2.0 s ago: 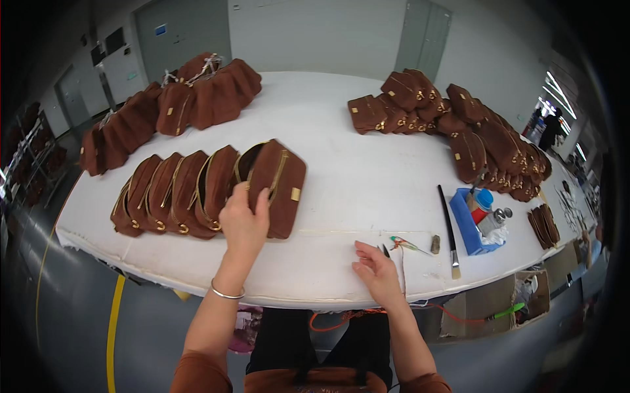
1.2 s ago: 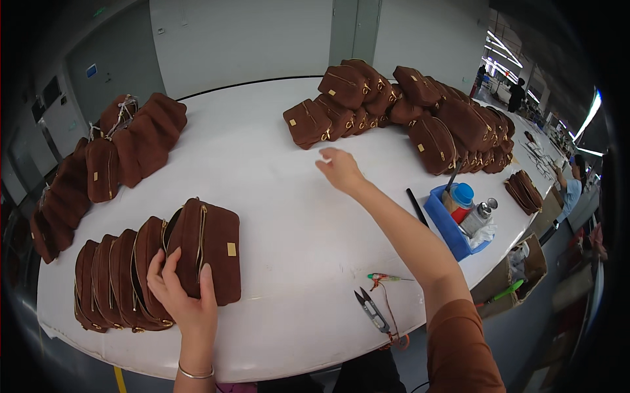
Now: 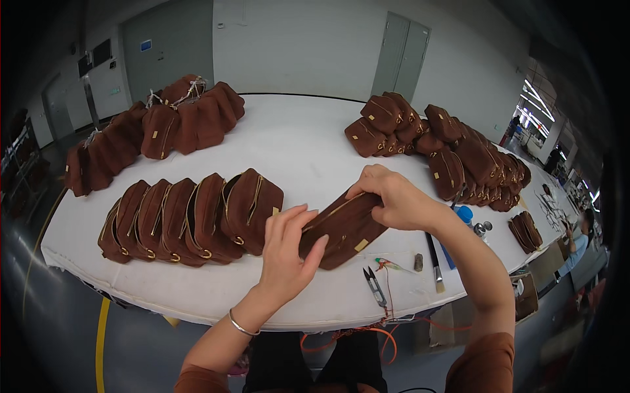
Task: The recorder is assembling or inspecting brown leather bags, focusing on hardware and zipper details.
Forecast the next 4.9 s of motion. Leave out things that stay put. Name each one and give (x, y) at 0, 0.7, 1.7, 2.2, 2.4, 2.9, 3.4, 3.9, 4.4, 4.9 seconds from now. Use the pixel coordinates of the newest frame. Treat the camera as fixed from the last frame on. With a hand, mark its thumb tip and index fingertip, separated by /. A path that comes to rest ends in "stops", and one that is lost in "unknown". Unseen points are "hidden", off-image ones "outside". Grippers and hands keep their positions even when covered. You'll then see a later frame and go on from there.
brown leather zip bag: (343, 229) (331, 275) (328, 317) (328, 322) (327, 324) (324, 324) (323, 323) (325, 322) (328, 323) (337, 318)
left hand: (321, 238)/(315, 217) (305, 256)/(303, 258) (314, 305)/(294, 274) (314, 319)/(325, 273) (314, 319)/(323, 275) (308, 303)/(309, 271) (302, 296)/(308, 268) (309, 300)/(314, 271) (317, 294)/(311, 268) (317, 290)/(313, 283)
right hand: (380, 207)/(354, 194) (335, 293)/(339, 269) (338, 278)/(337, 273) (330, 284)/(327, 280) (326, 284)/(322, 280) (315, 276)/(313, 272) (313, 284)/(310, 271) (315, 303)/(316, 262) (327, 301)/(323, 259) (341, 284)/(335, 273)

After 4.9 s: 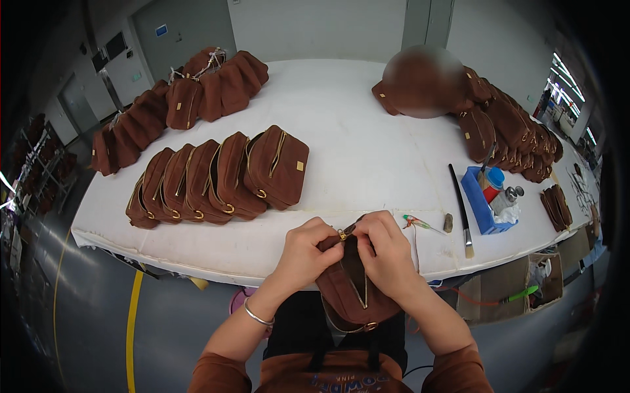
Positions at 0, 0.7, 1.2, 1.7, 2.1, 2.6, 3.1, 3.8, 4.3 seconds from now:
brown leather zip bag: (357, 275) (363, 248) (365, 249) (363, 251) (365, 251) (364, 251) (368, 251) (362, 254) (369, 244)
left hand: (339, 245)/(335, 237) (332, 237)/(329, 232) (337, 247)/(333, 236) (336, 248)/(332, 235) (334, 249)/(330, 235) (336, 251)/(332, 234) (327, 244)/(326, 230) (311, 261)/(311, 253) (332, 250)/(325, 226)
right hand: (363, 238)/(357, 225) (344, 244)/(344, 236) (345, 242)/(342, 240) (343, 241)/(345, 240) (341, 244)/(341, 240) (340, 242)/(342, 242) (349, 246)/(351, 243) (448, 264)/(450, 262) (327, 313)/(321, 294)

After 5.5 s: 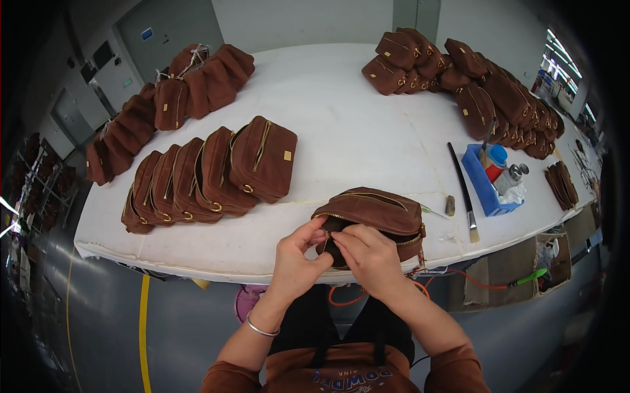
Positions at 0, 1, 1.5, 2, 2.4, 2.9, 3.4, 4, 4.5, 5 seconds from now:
brown leather zip bag: (370, 226) (351, 224) (347, 227) (350, 224) (350, 222) (348, 226) (355, 223) (361, 226) (357, 188) (365, 200)
left hand: (329, 255)/(323, 217) (310, 237)/(305, 203) (307, 235)/(301, 208) (321, 254)/(329, 242) (329, 252)/(338, 261) (300, 206)/(320, 198) (336, 235)/(341, 200) (343, 254)/(356, 217) (323, 195)/(363, 182) (341, 210)/(377, 211)
right hand: (341, 246)/(339, 235) (412, 250)/(414, 241) (452, 244)/(453, 238) (359, 276)/(365, 265) (345, 262)/(350, 257) (399, 245)/(395, 248) (422, 236)/(414, 228) (380, 233)/(388, 229) (345, 285)/(358, 280) (357, 249)/(367, 243)

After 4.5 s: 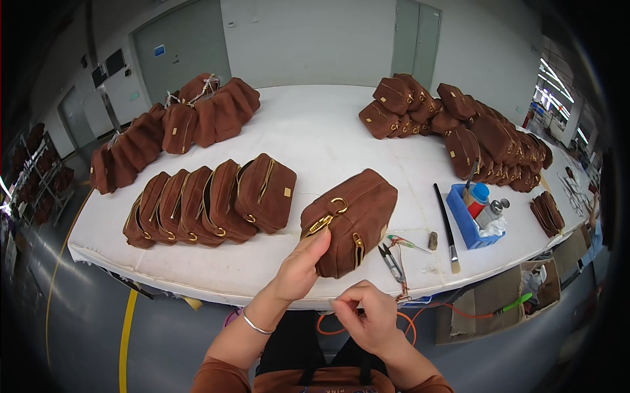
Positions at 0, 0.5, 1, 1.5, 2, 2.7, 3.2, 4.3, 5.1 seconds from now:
brown leather zip bag: (348, 222) (353, 232) (353, 234) (354, 235) (352, 229) (336, 246) (326, 254) (333, 255) (319, 251)
left hand: (319, 227)/(352, 218) (333, 240)/(363, 242) (334, 242)/(363, 245) (337, 245)/(358, 262) (342, 246)/(361, 251) (337, 290)/(338, 284) (319, 305)/(326, 294) (332, 279)/(327, 262) (303, 257)/(306, 244)
right hand: (334, 304)/(345, 299) (345, 273)/(354, 269) (352, 279)/(358, 278) (350, 275)/(356, 274) (334, 298)/(342, 294) (292, 333)/(304, 331) (337, 302)/(350, 292) (344, 304)/(348, 303) (255, 355)/(258, 349)

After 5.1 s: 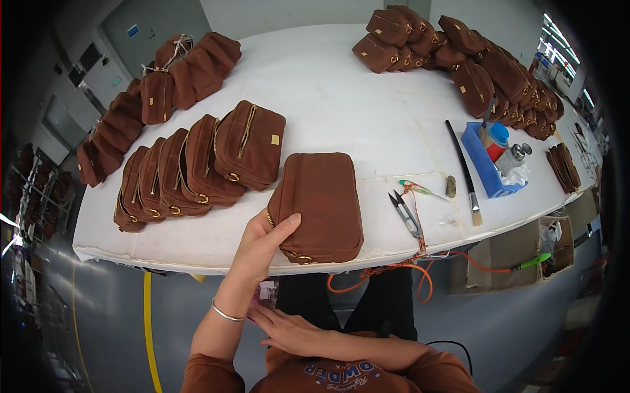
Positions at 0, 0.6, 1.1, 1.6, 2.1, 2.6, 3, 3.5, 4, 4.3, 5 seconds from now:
brown leather zip bag: (317, 207) (332, 219) (308, 249) (305, 250) (304, 249) (300, 248) (297, 250) (301, 250) (299, 249) (298, 248) (269, 242)
left hand: (297, 217)/(302, 199) (302, 263)/(314, 240) (320, 243)/(329, 226) (331, 256)/(326, 231) (330, 256)/(327, 231) (329, 255)/(324, 229) (331, 246)/(326, 228) (335, 256)/(330, 233) (333, 250)/(328, 228) (328, 245)/(325, 218) (286, 240)/(272, 204)
right hand: (262, 330)/(264, 323) (407, 242)/(395, 230) (379, 226)/(366, 210) (376, 224)/(358, 212) (372, 220)/(354, 211) (364, 216)/(348, 208) (371, 217)/(364, 206) (365, 252)/(368, 244) (392, 244)/(389, 247) (388, 268)/(386, 268) (289, 333)/(282, 324)

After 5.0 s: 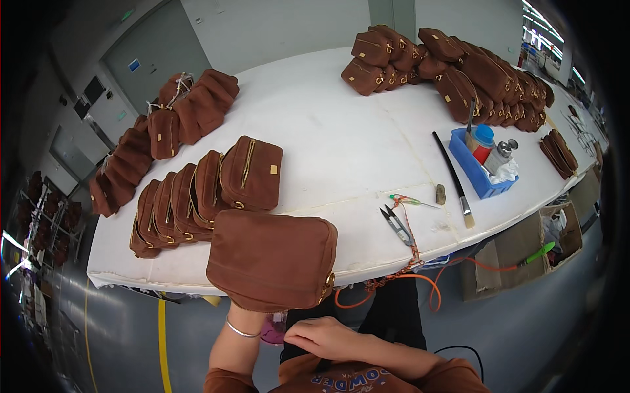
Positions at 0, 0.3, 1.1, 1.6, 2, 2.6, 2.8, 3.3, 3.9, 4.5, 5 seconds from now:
brown leather zip bag: (272, 260) (268, 273) hidden hidden hidden (272, 287) (274, 285) (270, 268) (286, 240) (298, 269) (323, 258)
left hand: (287, 258)/(272, 226) (283, 275)/(273, 242) unknown
right hand: (295, 342)/(288, 335) (356, 268)/(353, 261) (356, 263)/(357, 260) (358, 276)/(360, 275) (358, 264)/(356, 261) (356, 264)/(355, 261) (356, 264)/(358, 263) (354, 276)/(356, 275) (277, 341)/(278, 330) (336, 340)/(316, 332) (339, 206)/(333, 201)

